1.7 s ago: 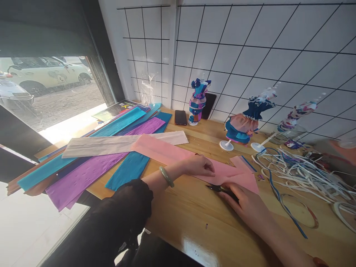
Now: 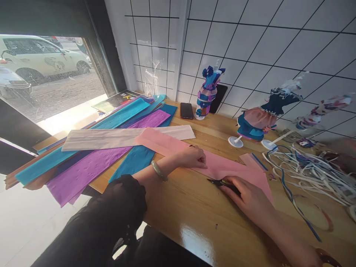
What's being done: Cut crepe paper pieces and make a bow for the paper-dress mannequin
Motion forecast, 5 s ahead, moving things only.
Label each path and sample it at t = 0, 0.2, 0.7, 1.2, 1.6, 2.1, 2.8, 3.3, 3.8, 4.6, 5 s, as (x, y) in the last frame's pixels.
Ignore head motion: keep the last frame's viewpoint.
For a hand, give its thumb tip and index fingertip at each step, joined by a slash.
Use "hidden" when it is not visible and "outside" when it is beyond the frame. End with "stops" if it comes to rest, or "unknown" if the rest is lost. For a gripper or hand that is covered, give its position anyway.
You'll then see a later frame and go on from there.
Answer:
black scissors: (221, 183) (221, 183) (221, 182) (221, 184) (220, 183) (220, 184) (219, 184) (217, 182) (218, 182) (211, 180) (212, 179)
right hand: (224, 188)/(222, 182) (224, 187)/(222, 183) (224, 188)/(224, 183) (224, 188)/(224, 183) (224, 188)/(223, 184) (224, 188)/(223, 184) (223, 188)/(222, 184) (219, 185)/(219, 182) (221, 186)/(220, 184) (214, 183)/(214, 179) (215, 184)/(215, 181)

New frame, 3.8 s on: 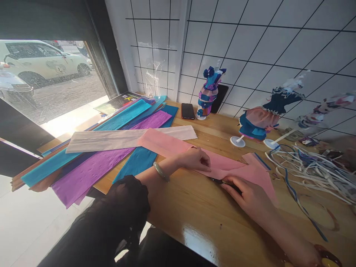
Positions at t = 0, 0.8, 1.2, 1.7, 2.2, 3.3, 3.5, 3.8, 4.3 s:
black scissors: (221, 182) (214, 180) (215, 179) (211, 178) (209, 177) (206, 175) (205, 174) stops
left hand: (210, 171)/(207, 169) (211, 172)/(208, 170) (211, 171)/(207, 169) (212, 171)/(207, 169) (211, 171)/(207, 169) (198, 164)/(196, 162) stops
right hand: (224, 186)/(223, 184) (218, 183)/(217, 179) (218, 184)/(218, 181) (214, 181)/(214, 178) (211, 180)/(210, 174) (209, 179)/(208, 173) (209, 179)/(208, 172) (207, 178)/(206, 172) (205, 176)/(204, 173)

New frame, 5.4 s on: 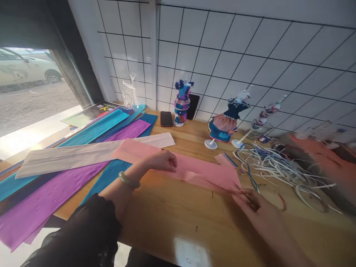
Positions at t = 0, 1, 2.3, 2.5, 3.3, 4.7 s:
pink crepe paper strip: (181, 165) (183, 166) (216, 177) (214, 176) (214, 177) (217, 176)
black scissors: (248, 199) (251, 179) (266, 189) (268, 191) (284, 193) (220, 193)
left hand: (176, 171)/(175, 168) (177, 170)/(177, 166) (195, 180)/(191, 175) (199, 183)/(194, 178) (201, 181)/(194, 178) (201, 177)/(200, 179)
right hand: (237, 197)/(238, 194) (240, 185)/(253, 194) unknown

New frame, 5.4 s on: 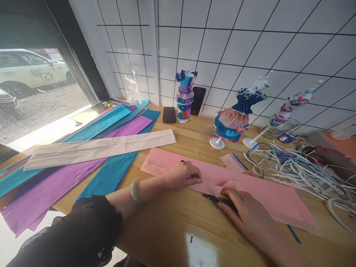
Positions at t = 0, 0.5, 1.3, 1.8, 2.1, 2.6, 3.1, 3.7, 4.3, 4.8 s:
black scissors: (218, 200) (219, 199) (214, 197) (212, 196) (208, 196) (208, 195) (210, 196) (209, 195) (206, 193) (201, 192)
left hand: (201, 182)/(199, 182) (201, 182)/(199, 182) (202, 182)/(199, 182) (202, 182)/(199, 182) (201, 181)/(199, 183) (200, 181)/(199, 181) (201, 181)/(200, 181) (200, 180)/(199, 180) (190, 183)/(197, 172) (190, 183)/(197, 173)
right hand: (221, 204)/(222, 201) (221, 203)/(223, 203) (216, 201)/(216, 197) (215, 202)/(215, 199) (210, 199)/(211, 197) (210, 199)/(211, 196) (212, 200)/(212, 196) (211, 198)/(212, 197) (209, 198)/(210, 194) (202, 196)/(205, 195)

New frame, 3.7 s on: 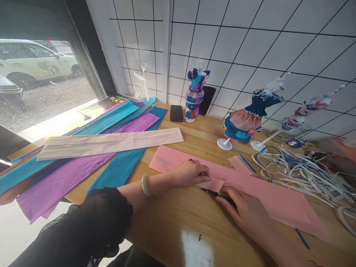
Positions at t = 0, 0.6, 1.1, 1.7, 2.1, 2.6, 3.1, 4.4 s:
black scissors: (217, 194) (214, 193) (209, 191) (209, 192) (204, 190) (201, 188) (201, 189) (191, 184)
left hand: (209, 180)/(207, 180) (199, 182)/(205, 172) (199, 182)/(205, 173) (199, 183)/(205, 175) (199, 183)/(205, 174) (199, 183)/(205, 176) (186, 176)/(194, 168) (186, 176)/(195, 169)
right hand: (219, 198)/(220, 197) (217, 198)/(218, 194) (211, 195)/(213, 194) (213, 197)/(213, 193) (207, 194)/(207, 189) (204, 192)/(205, 190) (203, 193)/(205, 189) (192, 187)/(195, 183)

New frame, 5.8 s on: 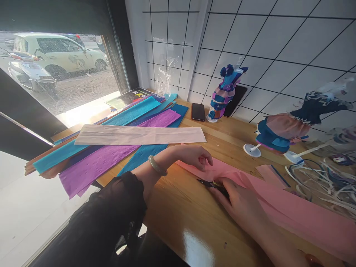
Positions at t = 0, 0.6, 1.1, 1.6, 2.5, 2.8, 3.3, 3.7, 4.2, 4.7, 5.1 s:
black scissors: (210, 185) (208, 184) (209, 184) (207, 184) (206, 183) (204, 182) (203, 182) (205, 182) (200, 180) stops
left hand: (204, 170)/(211, 167) (203, 172)/(211, 167) (203, 172)/(212, 168) (196, 170)/(205, 163) (199, 171)/(205, 169) stops
right hand: (214, 188)/(215, 184) (211, 188)/(212, 184) (213, 187)/(212, 186) (211, 188)/(212, 183) (209, 187)/(211, 185) (208, 186)/(208, 185) (207, 185)/(207, 184) (208, 184)/(208, 186) (204, 183)/(204, 182) (203, 183)/(204, 182) (202, 183)/(204, 185)

